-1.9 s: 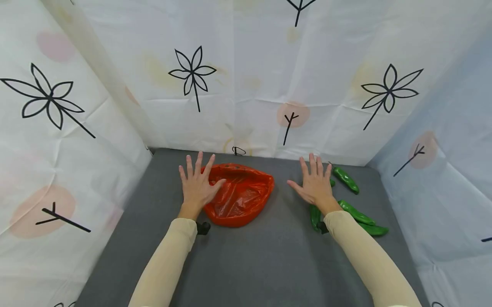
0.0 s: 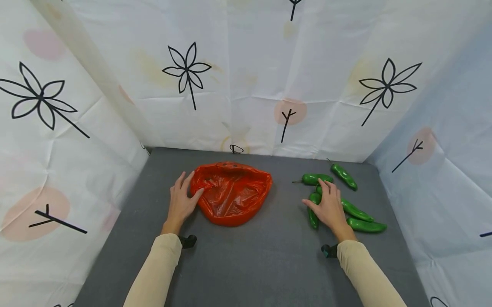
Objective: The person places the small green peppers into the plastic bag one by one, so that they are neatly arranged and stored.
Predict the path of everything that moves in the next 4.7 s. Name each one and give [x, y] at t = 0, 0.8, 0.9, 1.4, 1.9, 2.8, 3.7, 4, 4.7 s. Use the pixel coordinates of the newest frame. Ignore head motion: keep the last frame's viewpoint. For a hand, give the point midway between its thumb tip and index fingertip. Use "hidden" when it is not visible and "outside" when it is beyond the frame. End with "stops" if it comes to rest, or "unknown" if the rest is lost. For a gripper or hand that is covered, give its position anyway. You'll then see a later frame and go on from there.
small green pepper: [314, 211] [314, 211] [314, 211] [312, 206] [310, 204] [305, 189] [279, 175] [271, 174] [249, 177]
right hand: [312, 191] [313, 200] [313, 200] [312, 203] [312, 200] [304, 182] [277, 167] [268, 166] [246, 169]

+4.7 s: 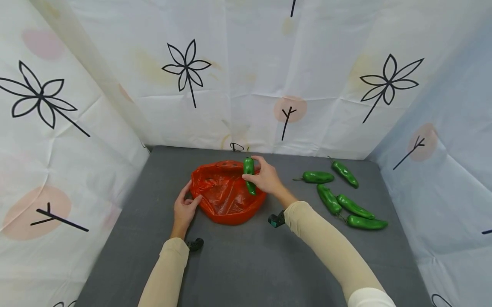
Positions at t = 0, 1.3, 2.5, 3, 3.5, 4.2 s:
small green pepper: [249, 175] [217, 193] stops
right hand: [246, 167] [214, 184] [212, 182] [208, 182] unknown

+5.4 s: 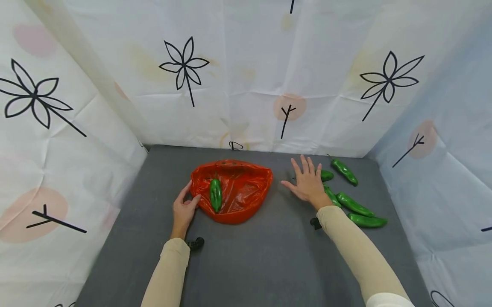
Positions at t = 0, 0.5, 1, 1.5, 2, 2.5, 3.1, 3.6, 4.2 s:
small green pepper: [319, 176] [319, 176] [319, 176] [316, 174] [312, 171] [308, 166] [300, 171] [291, 171] [270, 174]
right hand: [287, 171] [300, 171] [306, 172] [308, 173] [305, 170] [302, 162] [298, 160] [290, 157] [268, 161]

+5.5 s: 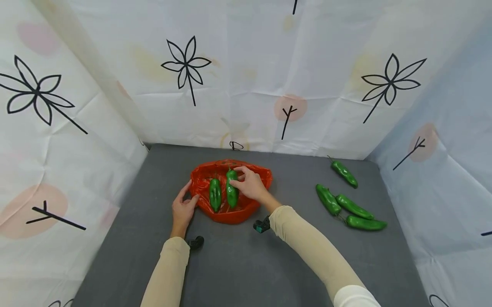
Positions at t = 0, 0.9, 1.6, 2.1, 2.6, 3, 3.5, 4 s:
right hand: [230, 176] [226, 184] [226, 182] [225, 177] [230, 172] [237, 174] [249, 178] [265, 182]

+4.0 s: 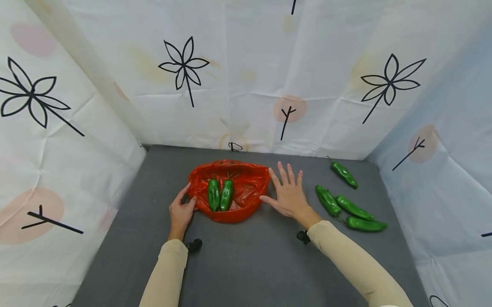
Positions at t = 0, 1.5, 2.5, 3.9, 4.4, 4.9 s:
small green pepper: [344, 175] [344, 175] [344, 175] [339, 176] [335, 174] [325, 171]
right hand: [265, 183] [316, 174] [335, 166] [335, 173] [332, 172] [321, 167]

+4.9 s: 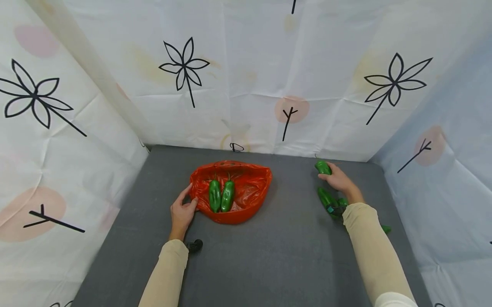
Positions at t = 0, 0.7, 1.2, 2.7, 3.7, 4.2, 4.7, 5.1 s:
small green pepper: [327, 173] [308, 179] [300, 183] [257, 181] [241, 191] [240, 195] stops
right hand: [323, 168] [307, 173] [297, 173] [256, 170] [239, 181] [238, 187] stops

